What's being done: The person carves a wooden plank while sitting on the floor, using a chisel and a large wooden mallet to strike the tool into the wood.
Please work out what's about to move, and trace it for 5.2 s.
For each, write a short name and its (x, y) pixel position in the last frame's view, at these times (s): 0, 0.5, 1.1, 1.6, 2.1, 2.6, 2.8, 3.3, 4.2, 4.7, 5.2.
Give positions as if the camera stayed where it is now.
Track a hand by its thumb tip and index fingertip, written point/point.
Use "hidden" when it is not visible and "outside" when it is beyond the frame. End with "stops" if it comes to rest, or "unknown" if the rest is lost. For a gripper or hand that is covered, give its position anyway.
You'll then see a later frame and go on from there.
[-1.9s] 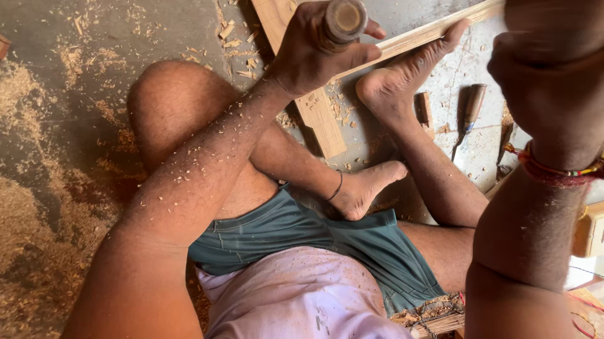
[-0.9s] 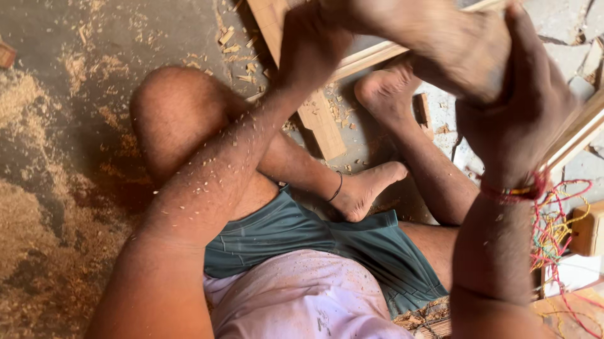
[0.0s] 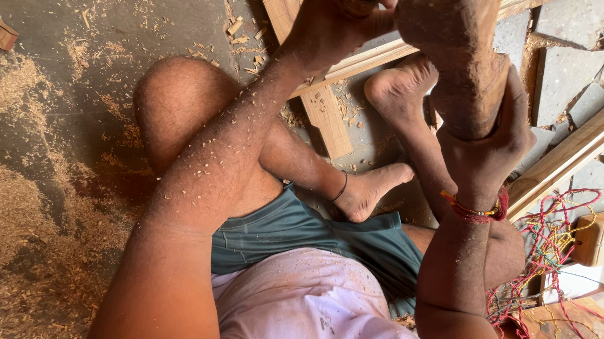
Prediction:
large wooden-handled chisel: (357, 8) (363, 19) (370, 25) (351, 4) outside (390, 59) (394, 67) (460, 80) (446, 79) (425, 79) (346, 46)
club-shaped wooden mallet: (460, 52) (478, 33) (577, 31) (432, 48) (415, 159) (425, 197) stops
long grooved wooden plank: (373, 58) (373, 58) (373, 58) (373, 58) (373, 58) (373, 58) (373, 58) (373, 58) (473, 44) (455, 47) (447, 60)
left hand: (402, 23)/(396, 15) (407, 46)/(398, 27) (402, 66)/(395, 52) (392, 74)/(387, 59) (375, 10)/outside (430, 72)/(444, 63) (375, 104)/(352, 88) (381, 110)/(356, 75) (296, 80)/(284, 28) (299, 68)/(289, 43) (384, 54)/(386, 20)
right hand: (452, 103)/(503, 69) (495, 82)/(546, 17) (534, 55)/outside (481, 83)/(515, 45) (415, 194)/(442, 159) (366, 137)/(389, 111) (392, 133)/(397, 126) (426, 140)/(427, 139) (412, 142)/(414, 140) (396, 140)/(400, 139) (356, 127)/(365, 102)

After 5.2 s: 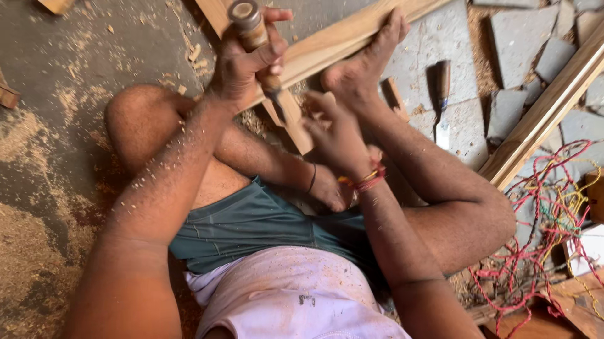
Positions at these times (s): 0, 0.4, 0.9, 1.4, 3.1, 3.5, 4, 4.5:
large wooden-handled chisel: (260, 52) (284, 57) (288, 60) hidden (259, 40) (274, 54) (285, 56) (295, 58)
left hand: (287, 49)/(288, 26) (316, 77)/(309, 61) (320, 78)/(313, 64) (295, 83)/(296, 59) (284, 41)/(277, 39) (313, 63)/(302, 55) (297, 76)/(292, 56) (304, 80)/(300, 63)
right hand: (305, 121)/(307, 99) (330, 76)/(334, 55) (333, 70)/(334, 56) (205, 27)/(233, 19) (293, 44)/(299, 23) (280, 54)/(290, 34) (227, 59)/(258, 62) unknown

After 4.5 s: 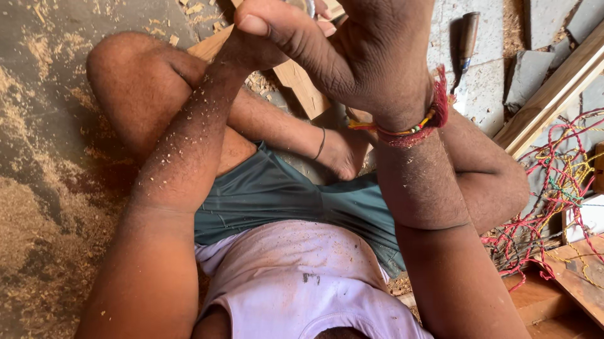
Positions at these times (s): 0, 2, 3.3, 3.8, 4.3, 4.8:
large wooden-handled chisel: (304, 8) hidden (266, 17) (342, 27) (416, 18) (414, 12)
long grooved wooden plank: (212, 44) (212, 44) (212, 44) (382, 10) (342, 8) (315, 12)
left hand: (314, 37)/(310, 13) (315, 29)/(302, 24) outside (321, 48)/(311, 6) (277, 42)/(277, 4) (233, 52)/(223, 27)

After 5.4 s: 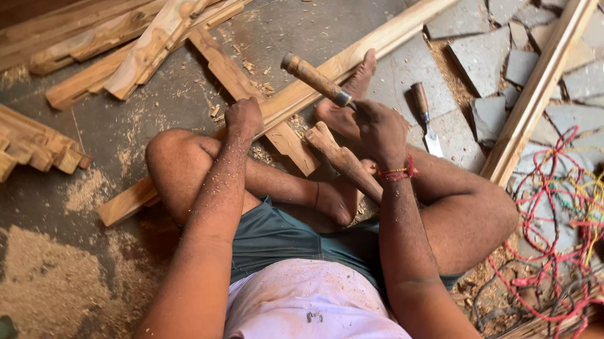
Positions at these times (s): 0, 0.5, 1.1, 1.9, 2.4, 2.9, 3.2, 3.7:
large wooden-handled chisel: (321, 84) (314, 86) (242, 86) (271, 84) (274, 93) (271, 83) (297, 51) (271, 67)
club-shaped wooden mallet: (345, 162) (345, 162) (345, 162) (342, 128) (467, 118) (487, 99) (528, 63) (415, 51)
long grooved wooden plank: (300, 94) (289, 89) (267, 78) stops
left hand: (255, 119)/(249, 106) (266, 109)/(255, 92) (278, 94)/(268, 82) (289, 102)/(286, 92) (291, 114)/(290, 104) (294, 97)/(290, 88) (305, 68)/(301, 54) (292, 71)/(285, 67)
right hand: (356, 112)/(355, 102) (346, 120)/(344, 108) (322, 142)/(319, 124) (348, 181)/(361, 158) (368, 127)/(383, 94) (333, 103)/(358, 72) (300, 85)/(330, 34) (373, 126)/(384, 110)

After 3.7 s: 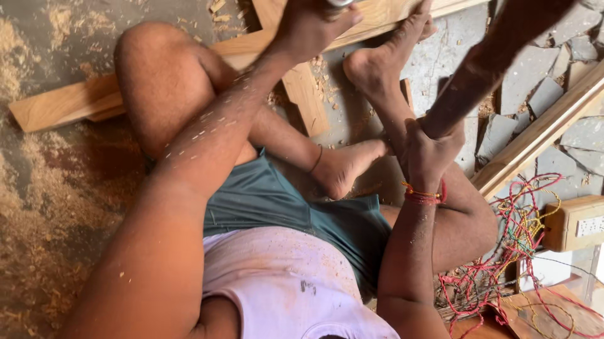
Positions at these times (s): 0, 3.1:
club-shaped wooden mallet: (491, 61) (512, 140)
left hand: (361, 21)/(353, 11) (345, 36)/(333, 32)
right hand: (411, 120)/(430, 109) (557, 129)/(536, 133)

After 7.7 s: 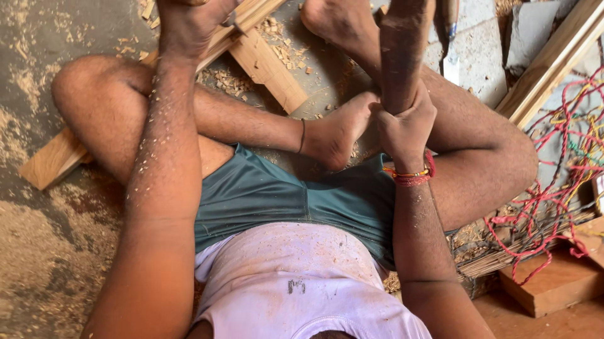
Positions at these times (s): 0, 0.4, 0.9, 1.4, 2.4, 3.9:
large wooden-handled chisel: hidden outside outside (219, 0) outside outside
club-shaped wooden mallet: (404, 47) (541, 41) (378, 4) (337, 8) (386, 39) (317, 33)
left hand: outside outside outside (262, 4)/outside (259, 2)/outside outside
right hand: (377, 104)/(395, 83) (437, 51)/(457, 41) (345, 25)/outside (375, 36)/(390, 20) (367, 93)/(380, 77) (350, 86)/(360, 62)

